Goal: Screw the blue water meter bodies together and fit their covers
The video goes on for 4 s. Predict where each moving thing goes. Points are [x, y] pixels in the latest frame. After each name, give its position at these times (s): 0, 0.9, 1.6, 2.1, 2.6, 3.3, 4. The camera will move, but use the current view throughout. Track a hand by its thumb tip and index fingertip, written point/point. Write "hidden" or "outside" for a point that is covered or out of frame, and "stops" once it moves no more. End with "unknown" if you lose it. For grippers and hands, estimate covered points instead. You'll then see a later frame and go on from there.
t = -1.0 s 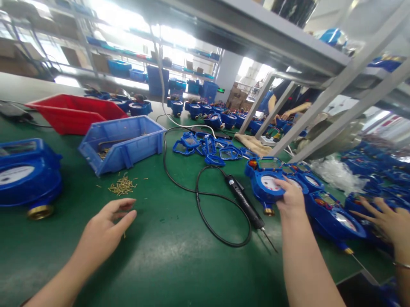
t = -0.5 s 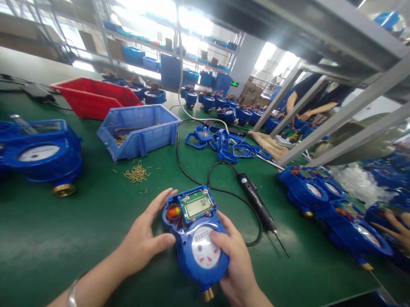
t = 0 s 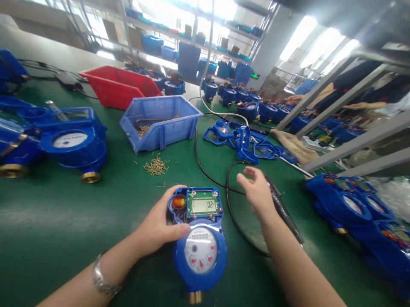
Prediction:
blue water meter body: [199, 237] [209, 246] [205, 282] [205, 282] [205, 282] [205, 282] [199, 242]
blue meter cover with window: [247, 153] [293, 154] [235, 178] [241, 272] [206, 216] [212, 217] [211, 192]
left hand: [192, 225]/[185, 188] [204, 230]/[203, 204] [214, 198]/[213, 176] [234, 244]/[234, 222] [193, 194]/[206, 170] [198, 187]/[207, 166] [175, 191]/[188, 191]
right hand: [237, 174]/[243, 168] [304, 164]/[310, 162] [271, 170]/[256, 171] [208, 224]/[196, 222] [232, 194]/[193, 204] [249, 217]/[205, 211] [212, 216]/[221, 166]

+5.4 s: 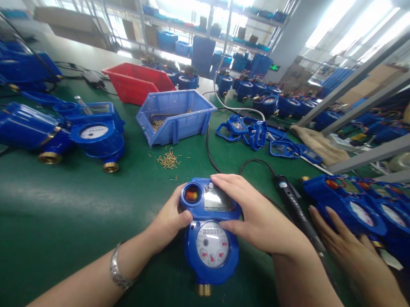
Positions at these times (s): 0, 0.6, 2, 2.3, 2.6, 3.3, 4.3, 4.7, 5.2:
blue water meter body: [210, 235] [210, 235] [208, 224] [203, 219] [200, 222] [195, 227] [194, 230] [192, 228] [193, 226]
left hand: [193, 210]/[199, 184] [202, 207]/[197, 186] [178, 227]/[199, 216] [183, 216]/[183, 191] [191, 216]/[201, 220] [185, 221]/[196, 212] [179, 220]/[193, 218] [178, 218]/[193, 219] [181, 223]/[193, 217]
right hand: [222, 218]/[208, 181] [230, 180]/[217, 170] [238, 249]/[229, 226] [232, 250]/[222, 234] [214, 266]/[204, 259] [195, 238]/[198, 233] [192, 154]/[191, 155] [195, 155]/[193, 156] [224, 221]/[218, 221]

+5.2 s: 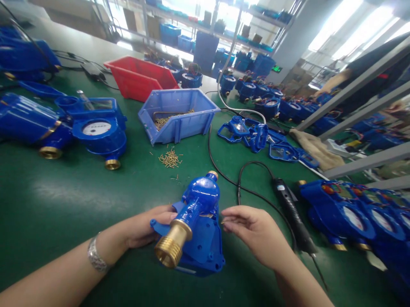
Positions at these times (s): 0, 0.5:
handful of small brass screws: [224, 223] [215, 221]
right hand: [225, 222]/[220, 222] [214, 227]/[215, 225]

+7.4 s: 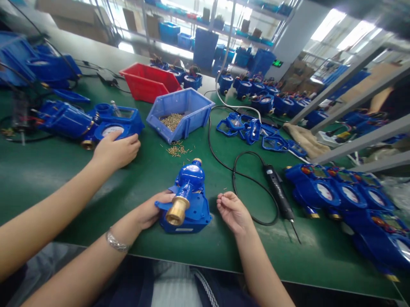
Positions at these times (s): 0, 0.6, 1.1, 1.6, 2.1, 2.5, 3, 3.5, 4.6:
blue water meter body: hidden hidden [191, 206] [191, 206] [192, 205] [196, 198] stops
handful of small brass screws: [222, 197] [222, 207] [224, 222] [237, 216] [230, 214] [231, 210] [232, 209] [224, 215] hidden
right hand: [222, 192]/[221, 194] [223, 204]/[223, 203] [218, 224]/[220, 222] [226, 222]/[227, 208] [231, 210]/[231, 210] [232, 210]/[233, 204] [235, 208]/[235, 207] [225, 219]/[228, 212] [206, 219]/[203, 224]

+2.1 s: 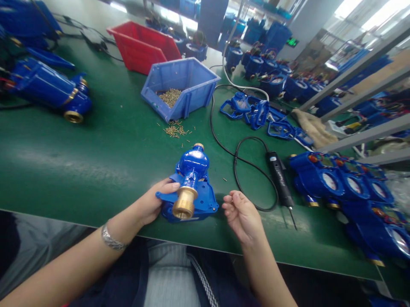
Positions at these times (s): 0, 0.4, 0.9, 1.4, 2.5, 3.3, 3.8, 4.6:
blue water meter body: [190, 187] [195, 180] [195, 179] [196, 180] [194, 178] [197, 184] stops
black electric screwdriver: [279, 179] [279, 179] [279, 179] [279, 179] [279, 179] [283, 174] [345, 160] [267, 134]
left hand: [185, 186]/[190, 182] [189, 181]/[195, 178] [189, 181]/[194, 177] [189, 179]/[192, 177] [188, 178]/[194, 176] [191, 181]/[194, 180] [195, 183]/[200, 184] [194, 185]/[200, 182]
right hand: [233, 194]/[232, 194] [234, 194]/[235, 189] [237, 192]/[237, 191] [226, 203]/[229, 196] [205, 202]/[202, 207] [266, 158]/[274, 155] [326, 161]/[344, 153] [232, 150]/[243, 136]

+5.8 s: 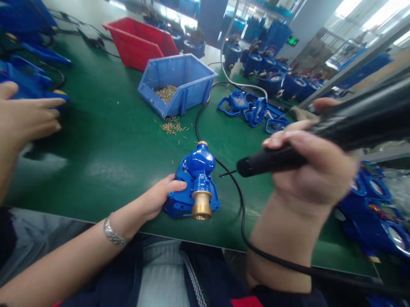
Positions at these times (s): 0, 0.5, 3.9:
black electric screwdriver: [327, 136] [291, 164] hidden
left hand: [189, 184]/[195, 178] [187, 182]/[194, 177] [185, 194]/[186, 202]
right hand: [282, 142]/[304, 112] [247, 175]/[263, 158] unknown

